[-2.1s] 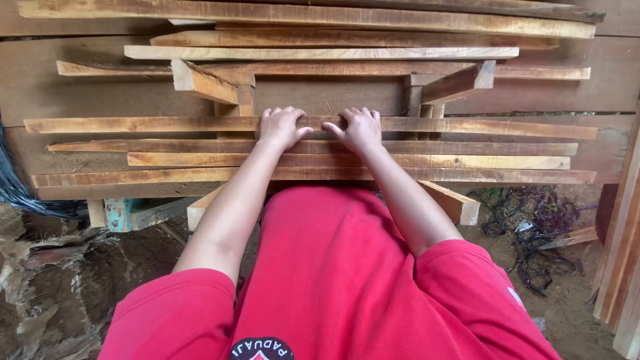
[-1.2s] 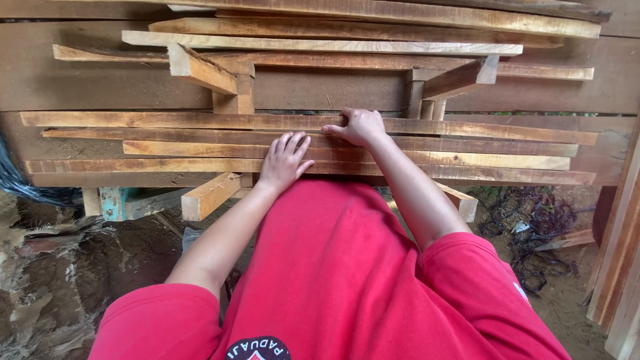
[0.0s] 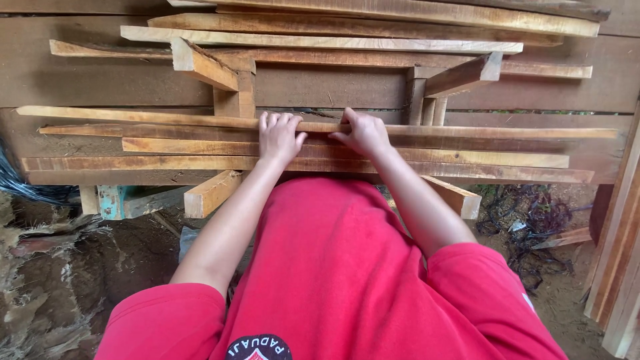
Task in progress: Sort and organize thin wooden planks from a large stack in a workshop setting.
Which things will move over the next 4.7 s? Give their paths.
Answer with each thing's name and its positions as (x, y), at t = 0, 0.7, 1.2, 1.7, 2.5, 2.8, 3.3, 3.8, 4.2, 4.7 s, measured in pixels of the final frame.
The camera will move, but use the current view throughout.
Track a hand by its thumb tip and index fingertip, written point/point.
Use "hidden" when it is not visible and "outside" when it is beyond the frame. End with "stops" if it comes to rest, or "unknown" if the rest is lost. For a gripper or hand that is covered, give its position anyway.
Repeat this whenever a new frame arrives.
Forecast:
long tan plank with a dark edge: (318, 127) (314, 157) (314, 153) (317, 149) (311, 152) (312, 157) (310, 158) (310, 159) (314, 158) (317, 168)
left hand: (303, 136)/(299, 120) (300, 173)/(296, 154) (291, 165)/(293, 147) (299, 161)/(301, 144) (285, 163)/(290, 145) (286, 167)/(288, 149) (292, 170)/(293, 150) (289, 170)/(291, 154) (305, 157)/(292, 143) (302, 125)/(289, 127)
right hand: (335, 137)/(346, 124) (330, 169)/(331, 153) (336, 166)/(333, 146) (344, 164)/(342, 144) (336, 166)/(332, 146) (336, 169)/(334, 152) (338, 170)/(334, 148) (338, 173)/(336, 154) (334, 158)/(340, 150) (338, 126)/(347, 135)

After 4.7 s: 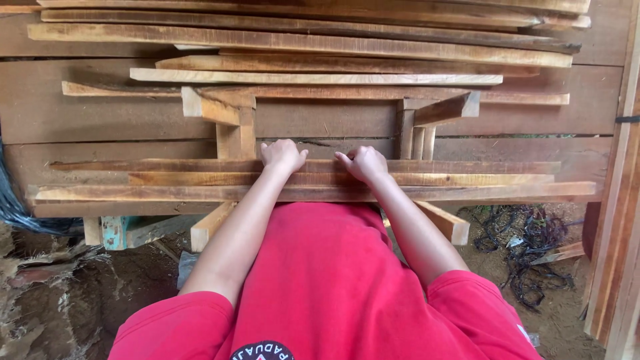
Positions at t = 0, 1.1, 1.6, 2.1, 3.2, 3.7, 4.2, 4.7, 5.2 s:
golden plank with a dark brown side: (302, 43) (302, 43) (307, 51) (324, 33) (320, 135) (319, 149) (317, 156) (316, 167) (316, 168)
left hand: (304, 154)/(293, 156) (300, 51)/(292, 23) (282, 46)/(282, 36) (293, 41)/(287, 21) (304, 145)/(294, 125) (307, 172)/(295, 140) (305, 163)/(290, 154) (298, 177)/(293, 158) (300, 180)/(300, 164)
right hand: (339, 156)/(347, 163) (350, 37)/(363, 14) (363, 56)/(368, 39) (378, 52)/(398, 43) (340, 141)/(350, 126) (339, 149)/(348, 144) (336, 161)/(352, 153) (342, 178)/(344, 162) (339, 181)/(339, 163)

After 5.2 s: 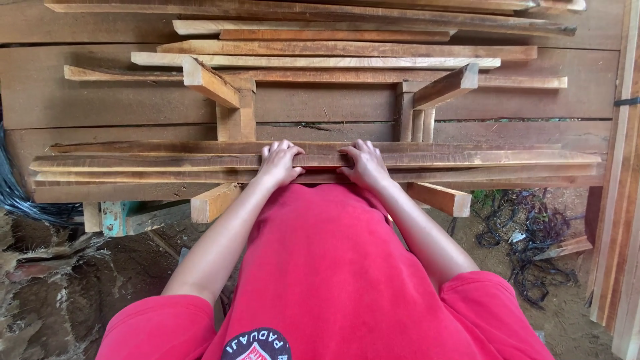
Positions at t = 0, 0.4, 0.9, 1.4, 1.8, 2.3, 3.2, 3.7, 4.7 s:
long tan plank with a dark edge: (318, 176) (318, 176) (318, 176) (318, 169) (323, 161) (315, 140) stops
left hand: (302, 170)/(302, 155) (303, 162)/(302, 146) (302, 160)/(302, 146) (308, 156)/(301, 144) (313, 175)/(305, 149) (312, 148)/(308, 131) (306, 143)/(302, 131) (312, 161)/(302, 131) (308, 168)/(301, 131)
right hand: (341, 171)/(341, 152) (338, 163)/(339, 146) (331, 174)/(335, 155) (337, 180)/(335, 161) (339, 172)/(337, 152) (340, 150)/(340, 131) (339, 141)/(340, 130) (328, 158)/(338, 126) (336, 164)/(337, 129)

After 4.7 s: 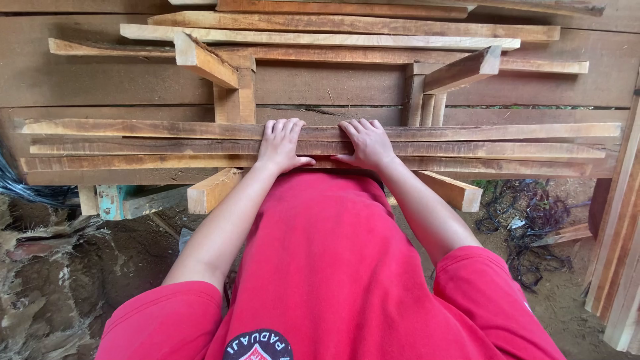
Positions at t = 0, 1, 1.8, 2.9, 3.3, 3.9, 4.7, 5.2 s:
long tan plank with a dark edge: (320, 133) (318, 133) (331, 123) stops
tapered brown wooden plank: (490, 3) (490, 3) (490, 3) (333, 7) (350, 76) (347, 88) (329, 98) (326, 109)
left hand: (309, 163)/(303, 124) (328, 152)/(303, 128) (301, 12)/outside (302, 25)/(286, 14) (317, 79)/(289, 104) (296, 105)/(298, 86) (323, 125)/(308, 89) (329, 137)/(310, 86)
right hand: (337, 159)/(340, 123) (332, 158)/(342, 125) (357, 14)/outside (376, 27)/(389, 11) (400, 72)/(421, 101) (365, 103)/(368, 85) (340, 97)/(347, 89) (334, 109)/(340, 108)

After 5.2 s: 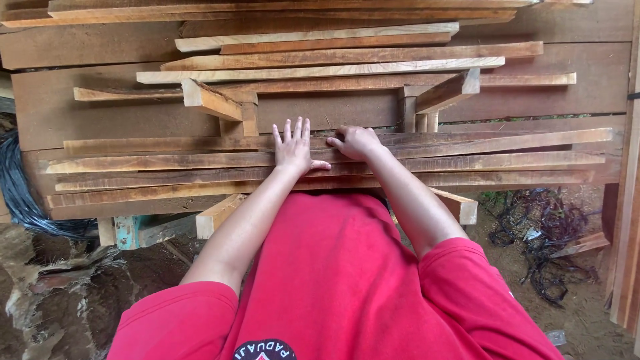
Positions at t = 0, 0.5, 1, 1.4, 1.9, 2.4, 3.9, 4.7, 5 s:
long tan plank with a dark edge: (332, 155) (332, 155) (332, 155) (332, 155) (332, 155) (332, 155) (321, 150) stops
tapered brown wooden plank: (322, 141) (320, 137) (319, 143) (318, 156) (319, 166) (321, 175) stops
left hand: (327, 167)/(306, 121) (326, 165)/(305, 124) (310, 153)/(305, 138) (307, 165)/(308, 148) (320, 169)/(307, 144) (319, 191)/(312, 142) (310, 188)/(313, 139) (303, 184)/(312, 138) (309, 186)/(312, 140)
right hand: (330, 139)/(337, 137) (331, 141)/(337, 131) (333, 153)/(334, 134) (335, 164)/(333, 146) (336, 173)/(334, 155) (336, 181)/(334, 166) (344, 188)/(337, 138) stops

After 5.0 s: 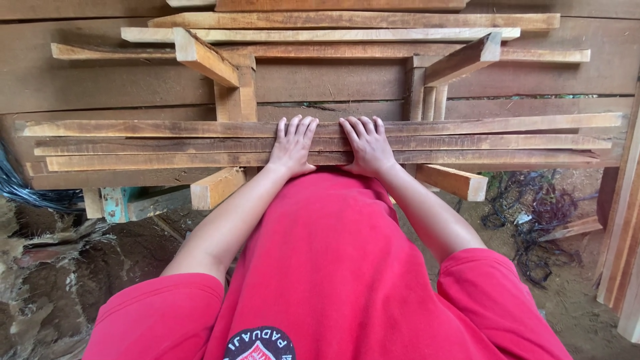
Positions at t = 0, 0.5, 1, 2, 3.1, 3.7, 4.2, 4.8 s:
long pale cream plank: hidden hidden hidden hidden hidden outside outside (310, 16)
left hand: (310, 168)/(314, 119) (312, 169)/(316, 119) (312, 168)/(317, 120) (321, 169)/(316, 118) (317, 50)/(300, 37) outside outside (277, 26)/outside
right hand: (345, 168)/(342, 118) (344, 169)/(343, 118) (345, 169)/(342, 118) (335, 168)/(339, 117) (343, 59)/(358, 36) outside outside (362, 22)/(364, 10)

